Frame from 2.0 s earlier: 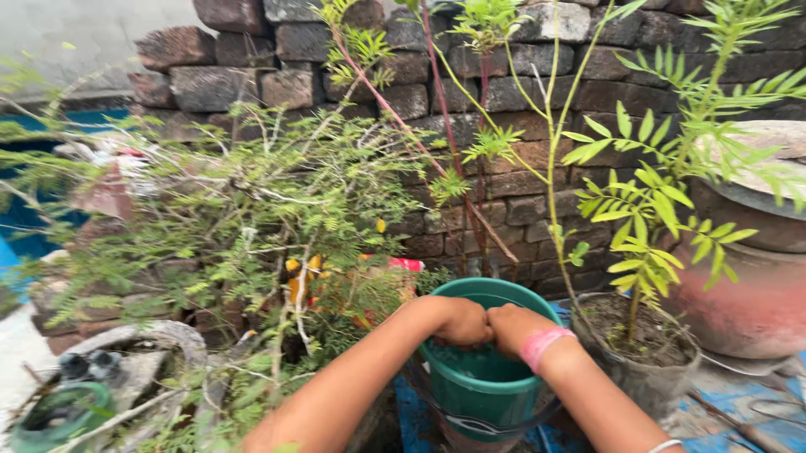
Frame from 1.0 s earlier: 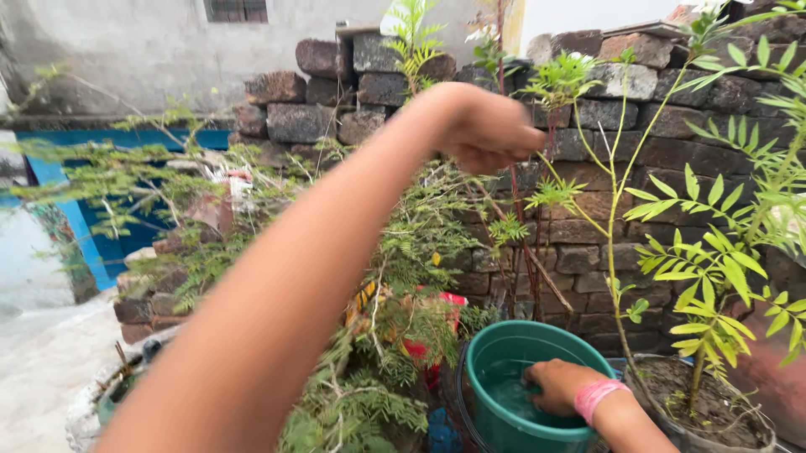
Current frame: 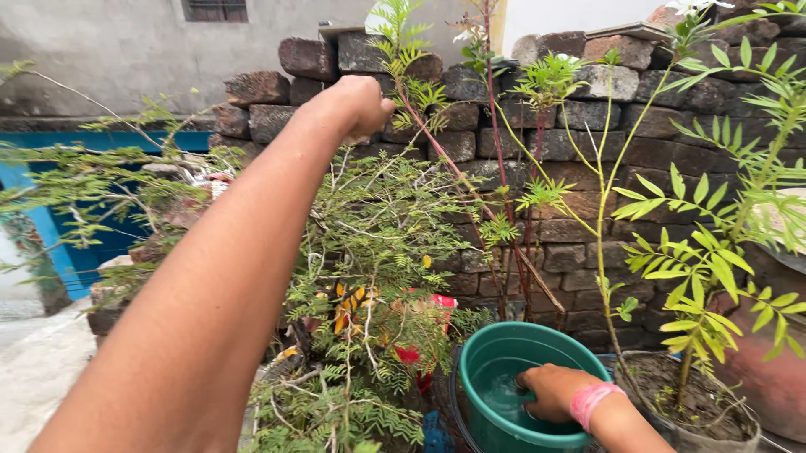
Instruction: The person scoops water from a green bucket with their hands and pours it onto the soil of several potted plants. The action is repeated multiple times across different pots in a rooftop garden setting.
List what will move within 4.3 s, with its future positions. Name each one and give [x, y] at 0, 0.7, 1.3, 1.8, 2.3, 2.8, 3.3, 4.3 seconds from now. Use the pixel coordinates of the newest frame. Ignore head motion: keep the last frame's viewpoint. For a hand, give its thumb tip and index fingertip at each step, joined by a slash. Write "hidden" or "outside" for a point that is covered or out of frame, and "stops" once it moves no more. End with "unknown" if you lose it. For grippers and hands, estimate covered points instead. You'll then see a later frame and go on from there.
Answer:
left hand: [397, 103]/[369, 114] [401, 163]/[386, 184] [519, 406]/[510, 423] [510, 418]/[493, 426] [494, 393]/[492, 403] [519, 393]/[505, 406] [526, 316]/[493, 329] [424, 172]/[392, 187]
right hand: [530, 411]/[522, 386] [526, 410]/[520, 389] [518, 401]/[506, 402] [529, 397]/[518, 387] [541, 399]/[533, 388] [542, 391]/[532, 385] [539, 384]/[521, 377] [539, 390]/[521, 381]

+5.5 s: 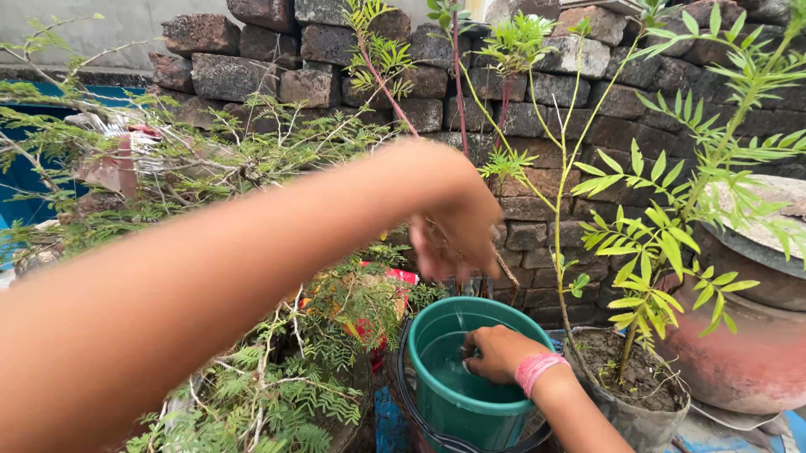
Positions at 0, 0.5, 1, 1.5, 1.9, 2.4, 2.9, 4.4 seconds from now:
left hand: [491, 276]/[451, 276] [467, 345]/[460, 361] [471, 292]/[466, 288] [455, 320]/[449, 302] [452, 330]/[449, 311] [453, 323]/[455, 312] [456, 377]/[458, 364] [404, 252]/[390, 263]
right hand: [471, 367]/[467, 355] [482, 350]/[474, 347] [480, 296]/[484, 285] [460, 303]/[463, 295] [466, 368]/[463, 364] [470, 373]/[459, 370] [485, 378]/[476, 371] [482, 366]/[466, 356]

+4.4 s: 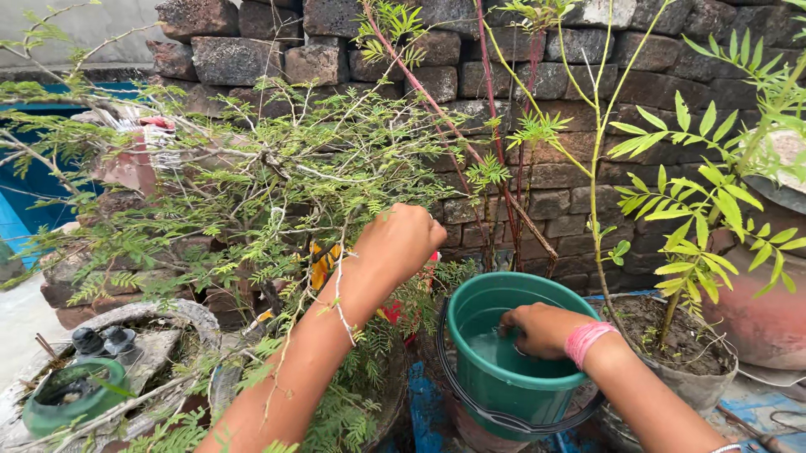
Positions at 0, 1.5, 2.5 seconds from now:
left hand: [437, 232]/[421, 244] [435, 208]/[418, 228] [504, 368]/[503, 352]

